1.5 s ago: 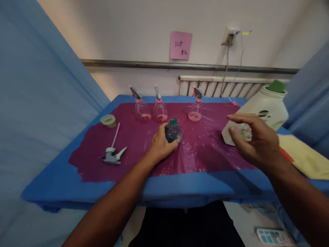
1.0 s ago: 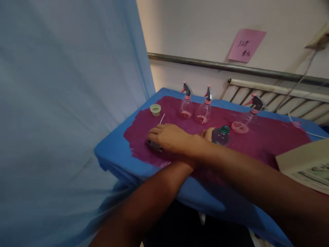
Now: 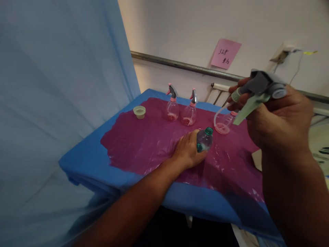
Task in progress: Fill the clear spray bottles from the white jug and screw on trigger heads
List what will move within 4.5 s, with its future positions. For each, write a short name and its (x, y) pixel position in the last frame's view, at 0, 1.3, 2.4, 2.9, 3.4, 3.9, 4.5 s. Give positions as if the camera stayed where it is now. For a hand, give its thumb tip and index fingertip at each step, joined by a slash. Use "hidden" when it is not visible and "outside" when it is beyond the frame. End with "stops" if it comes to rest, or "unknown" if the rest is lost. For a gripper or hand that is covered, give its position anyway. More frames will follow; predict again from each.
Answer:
grey and green trigger head: (259, 88) (210, 126) (209, 124) (209, 121) (209, 123) (209, 122) (210, 120)
left hand: (205, 150)/(201, 133) (204, 150)/(203, 131) (206, 150)/(207, 128) (205, 149)/(206, 125) (206, 151)/(207, 125) (204, 150)/(206, 126) (205, 150)/(207, 123)
right hand: (235, 100)/(237, 89) (206, 131)/(211, 127) (209, 129)/(217, 113) (206, 129)/(214, 120) (212, 133)/(219, 114) (211, 129)/(211, 116) (205, 130)/(214, 121)

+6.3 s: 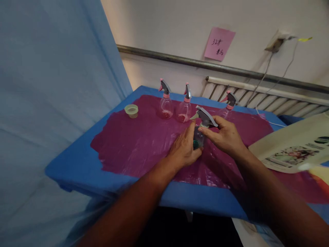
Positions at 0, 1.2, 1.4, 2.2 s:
teal clear spray bottle: (198, 139) (203, 116) stops
grey and green trigger head: (205, 117) (208, 96) stops
pink clear spray bottle: (225, 115) (220, 119) (220, 119) (205, 146)
grey and pink trigger head: (231, 99) (231, 100) (232, 100) (214, 124)
left hand: (200, 148)/(195, 120) (196, 141)/(193, 120) (195, 141)/(192, 121) (207, 150)/(205, 134)
right hand: (200, 129)/(203, 124) (225, 106)/(236, 100) (225, 108)/(229, 107) (203, 135)/(212, 127)

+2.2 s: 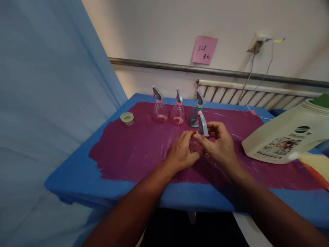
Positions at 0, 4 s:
grey and pink trigger head: (202, 124) (175, 195)
white jug with green spout: (285, 136) (266, 132)
left hand: (201, 150)/(198, 135) (199, 150)/(190, 129)
right hand: (195, 135)/(203, 127) (299, 128)/(288, 127)

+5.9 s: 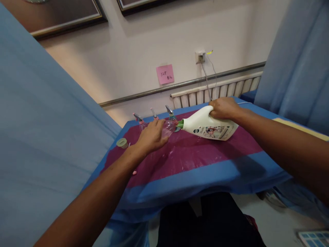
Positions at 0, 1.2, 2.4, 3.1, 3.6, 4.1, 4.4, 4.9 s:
pink clear spray bottle: (167, 128) (168, 131) (169, 131) (170, 131) (170, 132) (171, 129) (172, 126) (174, 122)
left hand: (166, 137)/(166, 122) (161, 137)/(168, 124) (162, 136)/(171, 122) (162, 136)/(173, 122) (163, 134)/(173, 122) (164, 132)/(175, 120) (167, 128)/(176, 117) (167, 127)/(179, 116)

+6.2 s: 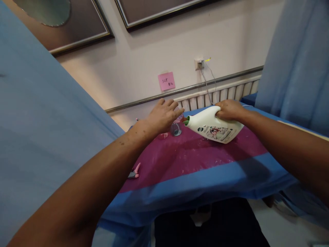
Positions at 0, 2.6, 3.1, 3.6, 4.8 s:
pink clear spray bottle: (177, 118) (176, 143) stops
grey and pink trigger head: (133, 174) (109, 175) (166, 105) (179, 117) (176, 126)
white jug with green spout: (215, 126) (237, 123) stops
left hand: (171, 119)/(183, 111) (176, 148)/(173, 139) (178, 150)/(171, 138) (178, 149)/(171, 137) (178, 151)/(174, 137)
right hand: (215, 114)/(215, 112) (133, 175)/(132, 176) (154, 118)/(157, 110) (170, 127)/(172, 116) (178, 132)/(182, 133)

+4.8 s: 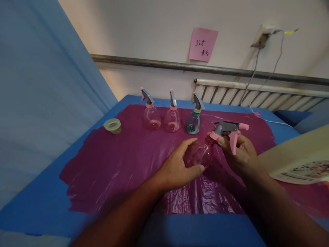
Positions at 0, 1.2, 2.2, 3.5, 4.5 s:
pink clear spray bottle: (199, 155) (198, 158) (197, 159) (194, 160) (194, 163)
grey and pink trigger head: (227, 132) (217, 135) (209, 135) (205, 129) (211, 133)
left hand: (203, 169)/(197, 139) (203, 170)/(202, 137) (200, 172)/(201, 137) (197, 171)/(199, 138) (197, 172)/(199, 142)
right hand: (216, 139)/(215, 140) (205, 144)/(208, 143) (215, 139)/(213, 123) (208, 140)/(202, 128) (208, 140)/(205, 143)

